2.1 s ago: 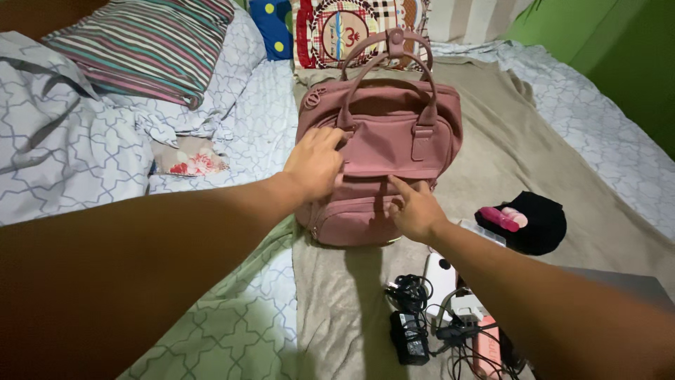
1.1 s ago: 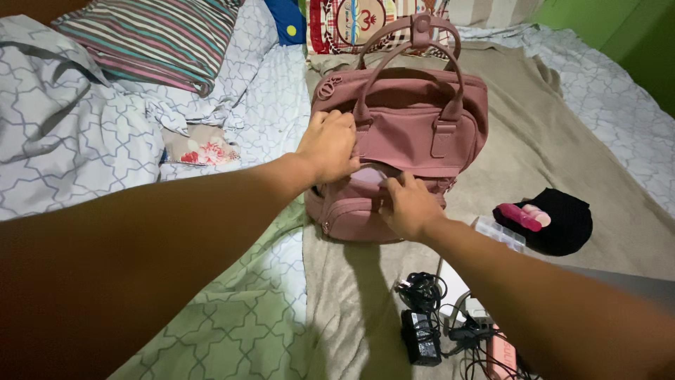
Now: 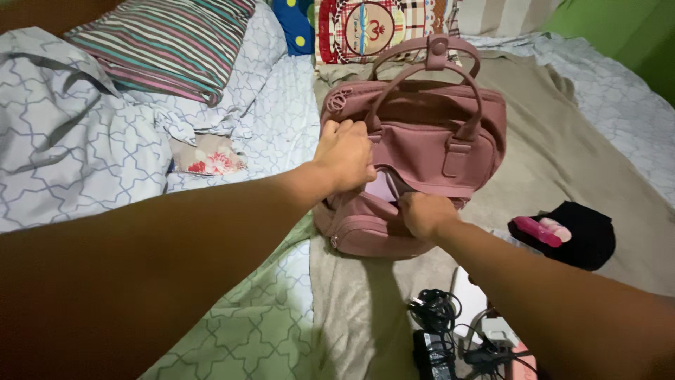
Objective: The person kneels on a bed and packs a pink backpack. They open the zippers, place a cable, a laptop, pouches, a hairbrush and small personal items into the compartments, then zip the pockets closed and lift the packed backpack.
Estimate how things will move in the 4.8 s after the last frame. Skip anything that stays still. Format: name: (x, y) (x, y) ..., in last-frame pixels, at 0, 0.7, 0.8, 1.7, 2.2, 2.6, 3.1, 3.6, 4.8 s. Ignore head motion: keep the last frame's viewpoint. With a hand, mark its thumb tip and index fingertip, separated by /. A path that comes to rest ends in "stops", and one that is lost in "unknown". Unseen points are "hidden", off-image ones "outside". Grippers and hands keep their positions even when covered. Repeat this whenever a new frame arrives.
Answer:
pink backpack: (411, 164) (414, 155) (415, 156) (420, 156) (419, 158) (412, 159) (410, 161) (405, 162) (391, 150)
round blue case: hidden hidden hidden hidden hidden (401, 199) (407, 196) (431, 185) (489, 223)
left hand: (370, 174)/(362, 169) (372, 159)/(366, 154) (372, 158)/(366, 154) (372, 163)/(367, 160) (372, 164)/(368, 160) (371, 168)/(365, 161) (374, 171)/(364, 170) (379, 159)/(380, 159) (449, 211)/(452, 203)
right hand: (403, 204)/(404, 210) (400, 199)/(385, 192) (399, 199)/(387, 193) (412, 205)/(413, 206) (415, 208)/(411, 205) (423, 212)/(414, 204) (427, 206)/(415, 192) (443, 193)/(446, 171) (502, 224)/(502, 232)

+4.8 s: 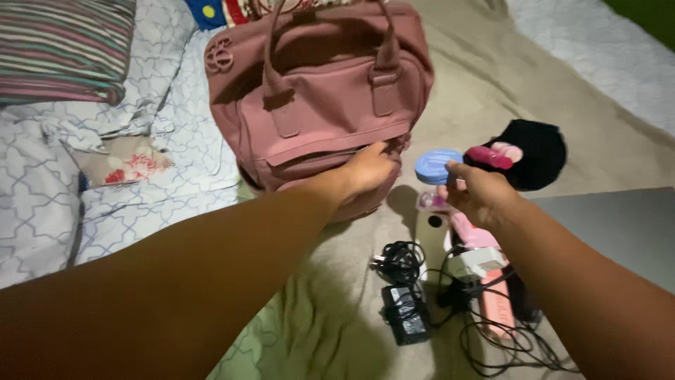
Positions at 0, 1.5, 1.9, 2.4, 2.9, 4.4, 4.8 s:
pink backpack: (320, 109) (336, 117) (335, 109) (340, 122) (335, 128) (341, 122) (340, 120)
round blue case: (437, 166) (413, 190) (408, 184) (402, 188) stops
left hand: (395, 162)/(397, 153) (395, 162)/(401, 144) (398, 136)/(399, 157) (345, 158)/(349, 173) (281, 153)/(303, 180) (295, 157)/(306, 153) (293, 157)/(303, 155)
right hand: (451, 164)/(453, 172) (417, 176)/(411, 183) (418, 171)/(408, 176) (401, 147)/(390, 157) (384, 153)/(377, 163) (355, 183)/(335, 174) (353, 172)/(340, 169)

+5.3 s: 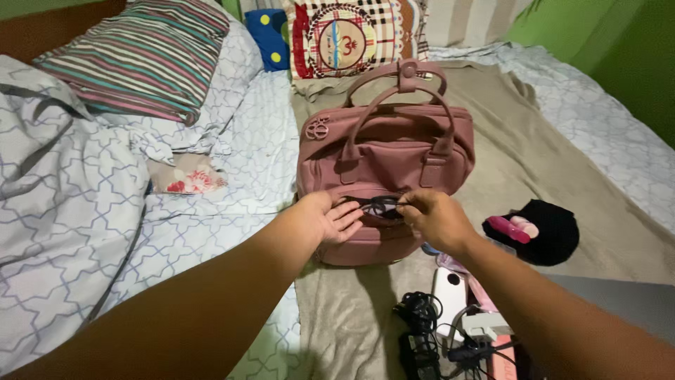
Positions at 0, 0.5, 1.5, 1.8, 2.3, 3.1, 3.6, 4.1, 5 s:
black USB cable: (378, 206) (372, 212) (369, 221) (382, 206) (384, 192) (417, 198) (477, 189) (503, 200) (441, 276)
left hand: (336, 197)/(346, 196) (363, 198)/(365, 196) (350, 201)/(351, 203) (358, 219)/(359, 217) (360, 195)/(373, 211) (408, 199)/(418, 212) (434, 227)/(433, 237) (440, 246)/(434, 252) (412, 283)/(416, 288)
right hand: (402, 211)/(401, 209) (394, 235)/(387, 222) (376, 207)/(372, 213) (391, 189)/(382, 193) (404, 165)/(391, 170) (442, 193)/(431, 200) (502, 186)/(493, 198) (525, 208)/(511, 218) (451, 286)/(450, 284)

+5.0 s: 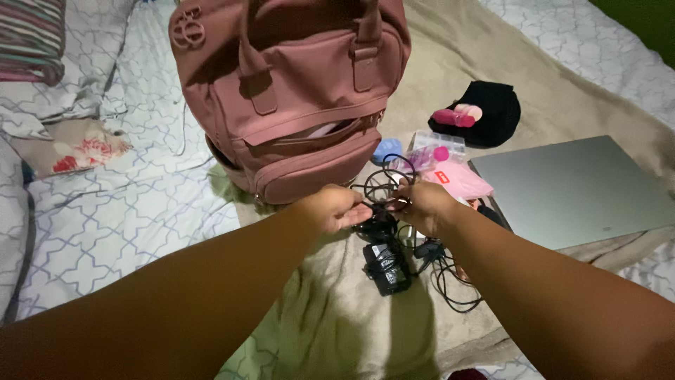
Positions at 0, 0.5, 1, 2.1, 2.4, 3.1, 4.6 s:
pink backpack: (295, 90) (295, 90) (295, 90) (301, 72) (307, 75) (304, 74) (310, 74)
black USB cable: (388, 183) (375, 199) (358, 197) (342, 191) stops
left hand: (360, 196)/(365, 201) (362, 216)/(366, 221) (365, 166)/(371, 174) (313, 90)/(305, 104) (314, 87)/(309, 104) (305, 78)/(303, 99) (302, 93)/(312, 110)
right hand: (399, 190)/(398, 187) (393, 198)/(391, 199) (397, 173)/(393, 176) (341, 144)/(330, 134) (339, 139)/(333, 137) (328, 140)/(331, 135) (291, 160)/(280, 154)

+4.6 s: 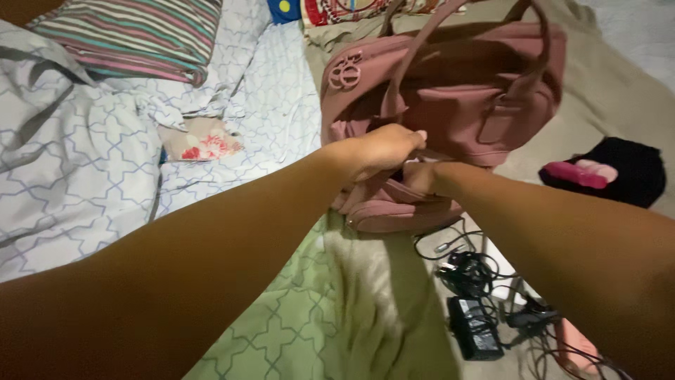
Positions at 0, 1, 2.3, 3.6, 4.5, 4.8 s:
pink backpack: (438, 121) (435, 131) (442, 125) (421, 122) (382, 123) (382, 124)
small grey charger plug: hidden (505, 185) (466, 237) stops
left hand: (420, 137)/(422, 153) (438, 202)/(430, 180) (423, 187)/(429, 180) (350, 125)/(327, 137) (312, 128)/(299, 154) (377, 136)/(364, 132)
right hand: (388, 198)/(376, 189) (515, 201)/(512, 195) (479, 233)/(486, 234) (464, 165)/(457, 163) (401, 174)/(408, 136) (418, 153)/(412, 142)

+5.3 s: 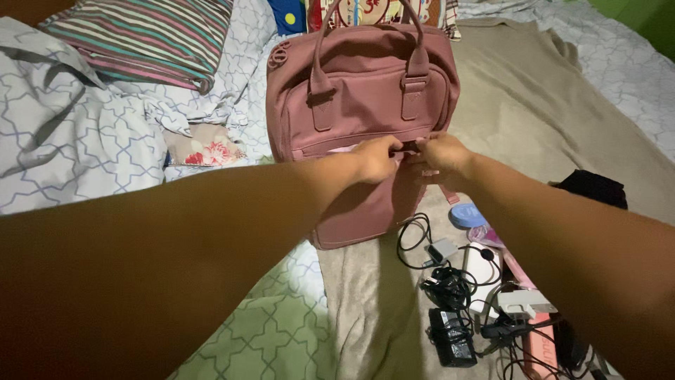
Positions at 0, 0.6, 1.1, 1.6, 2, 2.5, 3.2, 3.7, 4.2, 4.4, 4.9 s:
left hand: (397, 163)/(397, 146) (411, 136)/(393, 135) (415, 142)/(404, 137) (410, 136)/(407, 141) (414, 128)/(411, 122) (413, 125)/(417, 113) (417, 113)/(415, 107) (402, 120)/(398, 107) (390, 117)/(383, 107) (393, 117)/(385, 107) (391, 126)/(388, 119)
right hand: (418, 144)/(412, 149) (422, 124)/(419, 131) (423, 125)/(417, 133) (421, 130)/(416, 130) (415, 135)/(409, 132) (411, 145)/(416, 141) (404, 139)/(408, 133) (393, 142)/(397, 138) (393, 140)/(397, 134) (384, 147)/(390, 141) (364, 153)/(371, 149)

